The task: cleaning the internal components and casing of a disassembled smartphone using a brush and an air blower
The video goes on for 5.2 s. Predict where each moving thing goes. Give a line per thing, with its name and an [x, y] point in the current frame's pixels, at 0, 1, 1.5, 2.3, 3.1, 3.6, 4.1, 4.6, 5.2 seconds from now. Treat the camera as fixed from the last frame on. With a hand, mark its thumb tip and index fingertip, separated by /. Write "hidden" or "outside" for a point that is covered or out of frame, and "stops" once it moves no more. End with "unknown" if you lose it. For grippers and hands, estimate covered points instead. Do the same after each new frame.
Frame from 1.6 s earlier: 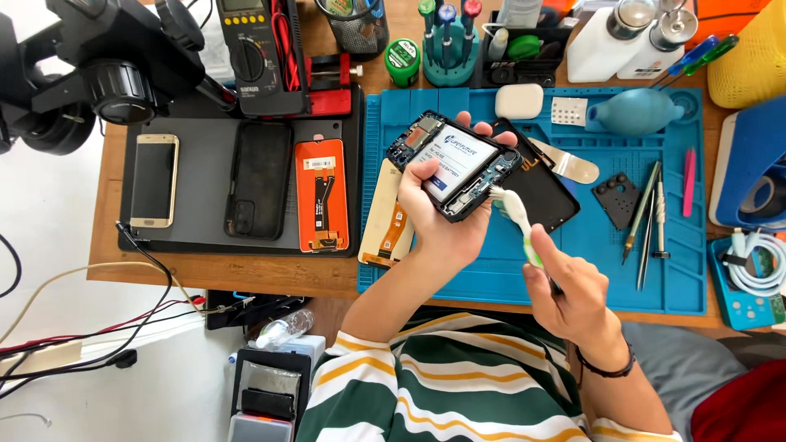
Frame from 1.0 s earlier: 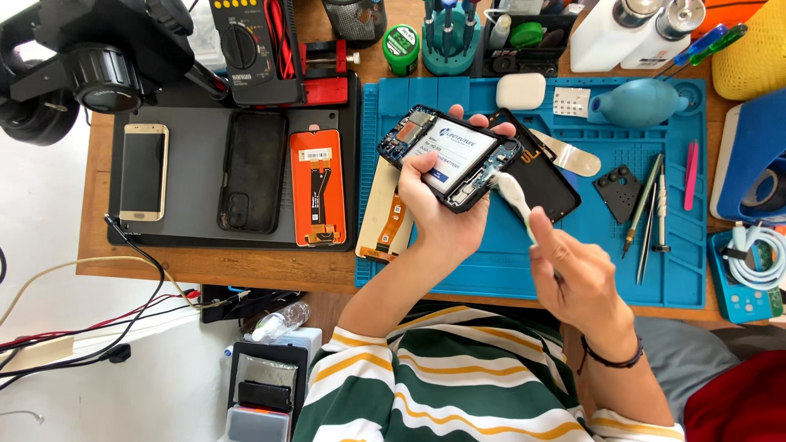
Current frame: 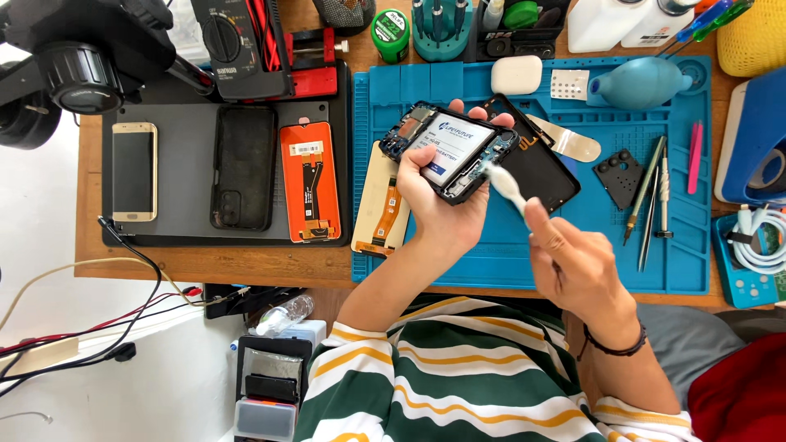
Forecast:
disassembled smartphone frame with battery: [447, 151] [453, 148] [452, 148] [459, 150] [460, 152] [475, 152] [466, 151] [452, 151] [446, 152]
white and green toothbrush: [536, 222] [531, 230] [531, 229] [535, 234] [587, 243] [501, 252] [575, 252] [505, 249] [512, 245]
left hand: [433, 147]/[456, 101] [438, 146]/[464, 101] [435, 147]/[466, 101] [438, 147]/[473, 105] [438, 151]/[476, 106] [452, 154]/[498, 109] [445, 151]/[490, 108] [436, 153]/[461, 105] [432, 153]/[453, 107]
right hand: [547, 240]/[525, 206] [547, 253]/[521, 217] [551, 251]/[529, 220] [541, 248]/[539, 219] [581, 258]/[601, 228] [511, 271]/[499, 244] [574, 264]/[586, 236] [522, 267]/[505, 240] [535, 261]/[513, 236]

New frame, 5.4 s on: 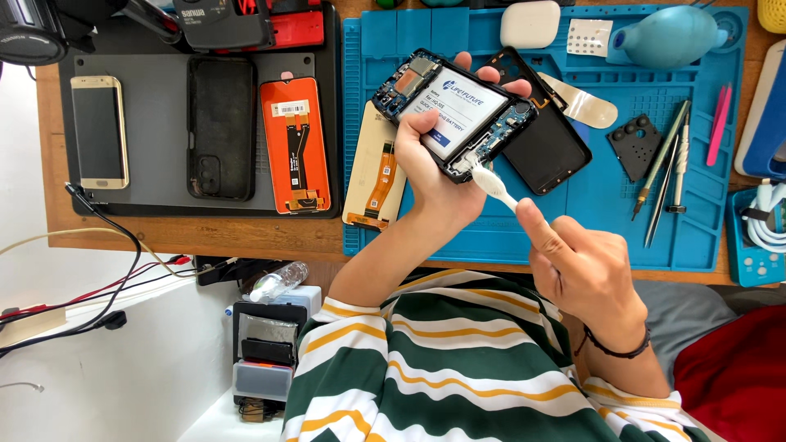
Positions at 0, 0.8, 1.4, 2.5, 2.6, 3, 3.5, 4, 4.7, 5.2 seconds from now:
white and green toothbrush: [524, 216] [517, 220] [543, 223] [531, 201] [536, 203] [527, 206] [541, 199] [529, 210] [613, 226] [568, 205]
left hand: [439, 115]/[465, 60] [442, 111]/[476, 58] [439, 114]/[482, 64] [443, 113]/[475, 65] [442, 114]/[470, 66] [435, 110]/[474, 60] [441, 112]/[478, 63] [443, 110]/[486, 59] [436, 116]/[479, 52] [435, 112]/[475, 54]
right hand: [550, 233]/[528, 209] [542, 237]/[520, 213] [546, 237]/[553, 208] [542, 221]/[534, 190] [553, 223]/[541, 192] [547, 228]/[531, 197] [562, 219]/[548, 185] [549, 240]/[532, 201] [606, 240]/[626, 217] [573, 221]/[577, 190]

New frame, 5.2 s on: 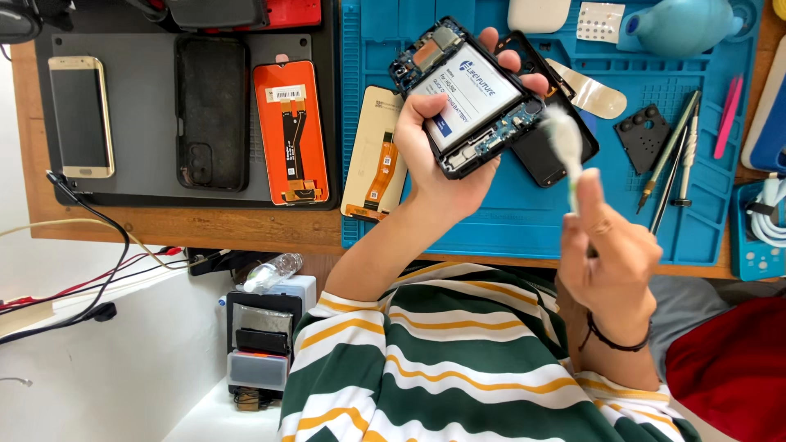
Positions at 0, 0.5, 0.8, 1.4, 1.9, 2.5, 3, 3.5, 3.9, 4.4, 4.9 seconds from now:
disassembled smartphone frame with battery: [467, 97] [467, 97] [466, 103] [468, 105] [479, 105] [461, 95] [435, 88] [433, 89] [436, 87] [451, 81] [487, 82]
white and green toothbrush: [577, 199] [606, 223] [611, 238] [602, 243] [548, 246] [606, 210] [596, 240] [575, 245] [535, 236] [588, 238] [592, 235]
left hand: [444, 100]/[489, 38] [443, 110]/[497, 30] [444, 116]/[500, 28] [445, 118]/[503, 31] [454, 111]/[512, 45] [446, 108]/[503, 14] [436, 124]/[459, 86] [434, 122]/[454, 85] [451, 126]/[461, 83] [418, 81]/[499, 58] [416, 63]/[556, 54]
right hand: [580, 216]/[588, 184] [597, 234]/[629, 207] [601, 243]/[633, 222] [594, 247]/[624, 229] [554, 253]/[555, 230] [599, 225]/[621, 195] [588, 248]/[615, 223] [570, 253]/[585, 229] [551, 249]/[523, 220] [582, 246]/[603, 223] [583, 242]/[613, 215]

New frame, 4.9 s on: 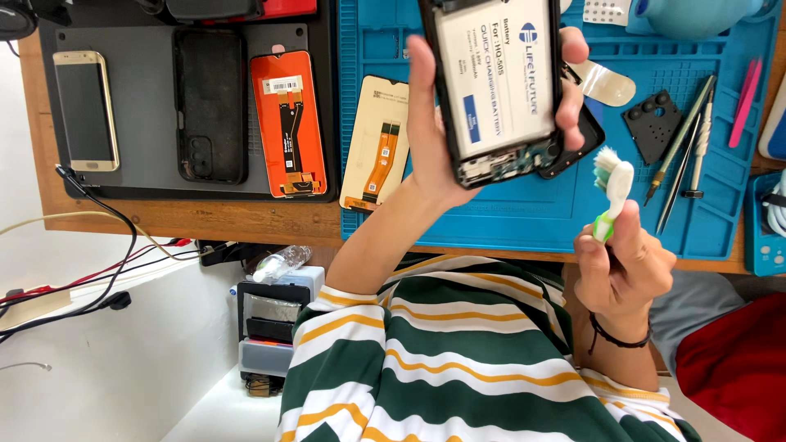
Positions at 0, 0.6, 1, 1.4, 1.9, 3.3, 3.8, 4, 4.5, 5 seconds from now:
disassembled smartphone frame with battery: [489, 64] [496, 62] [478, 61] [477, 59] [474, 56] [481, 70] [516, 93] [523, 102] [515, 100] [512, 105]
white and green toothbrush: [603, 226] [599, 212] [584, 217] [566, 209] [573, 193] [553, 218] [632, 197] [601, 190] [563, 157] [561, 158]
left hand: [414, 45]/[563, 32] [427, 47]/[568, 39] [406, 50]/[554, 43] [407, 55]/[551, 33] [410, 55]/[545, 31] [415, 68]/[558, 61] [468, 109]/[577, 65] [477, 119]/[571, 69] [469, 125]/[516, 111] [465, 128]/[504, 114]
right hand: [594, 233]/[625, 205] [595, 225]/[617, 193] [579, 230]/[598, 198] [566, 226]/[572, 194] [577, 217]/[584, 180] [560, 234]/[554, 206] [628, 215]/[653, 176] [598, 211]/[620, 169] [574, 194]/[579, 150] [574, 200]/[569, 153]

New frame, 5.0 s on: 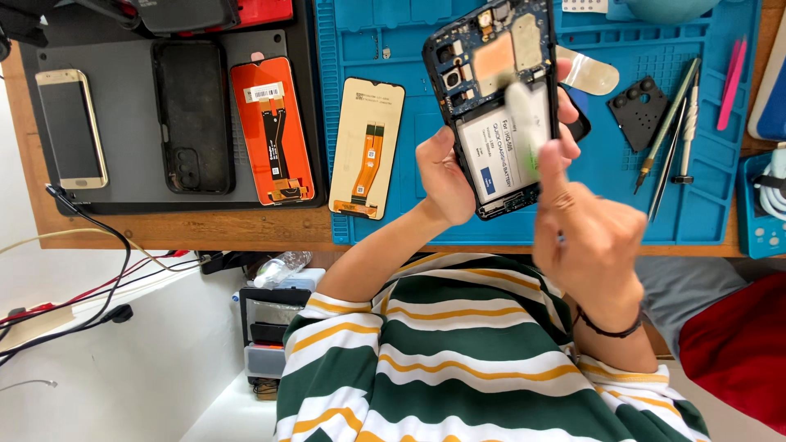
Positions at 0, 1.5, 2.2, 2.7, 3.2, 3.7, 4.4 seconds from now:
disassembled smartphone frame with battery: [494, 104] [487, 105] [484, 103] [493, 103] [494, 103] [516, 82] [518, 101]
white and green toothbrush: [543, 157] [546, 148] [549, 144] [549, 145] [635, 194] [650, 143] [633, 125]
left hand: [448, 131]/[487, 114] [441, 130]/[485, 112] [439, 130]/[484, 108] [445, 124]/[485, 107] [444, 128]/[564, 66] [532, 113]/[489, 58] [529, 137]/[526, 125]
right hand: [559, 198]/[549, 152] [569, 193]/[556, 148] [568, 185]/[562, 142] [573, 187]/[570, 142] [615, 216]/[662, 177] [572, 162]/[684, 130] [568, 171]/[659, 113]

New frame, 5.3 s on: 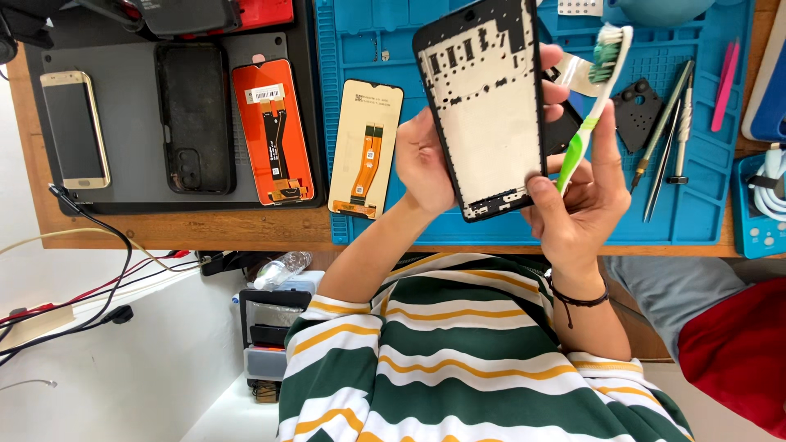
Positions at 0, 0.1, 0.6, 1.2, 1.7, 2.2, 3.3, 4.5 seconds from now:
disassembled smartphone frame with battery: [484, 108] [482, 108] [474, 119] [480, 116] [419, 86] [411, 85] [422, 73] [426, 72]
white and green toothbrush: [588, 125] [584, 125] [573, 133] [581, 144] [627, 149] [562, 187] [558, 176] [498, 210]
left hand: [424, 108]/[481, 86] [421, 110]/[476, 84] [418, 121]/[467, 97] [423, 126]/[470, 17] [352, 70]/[430, 29] [332, 78]/[390, 30] [347, 67]/[389, 28] [361, 68]/[409, 31]
right hand: [539, 171]/[608, 111] [536, 169]/[605, 110] [529, 179]/[592, 122] [529, 184]/[603, 131] [609, 185]/[649, 139] [562, 209]/[575, 171] [570, 201]/[568, 162] [510, 229]/[497, 201]

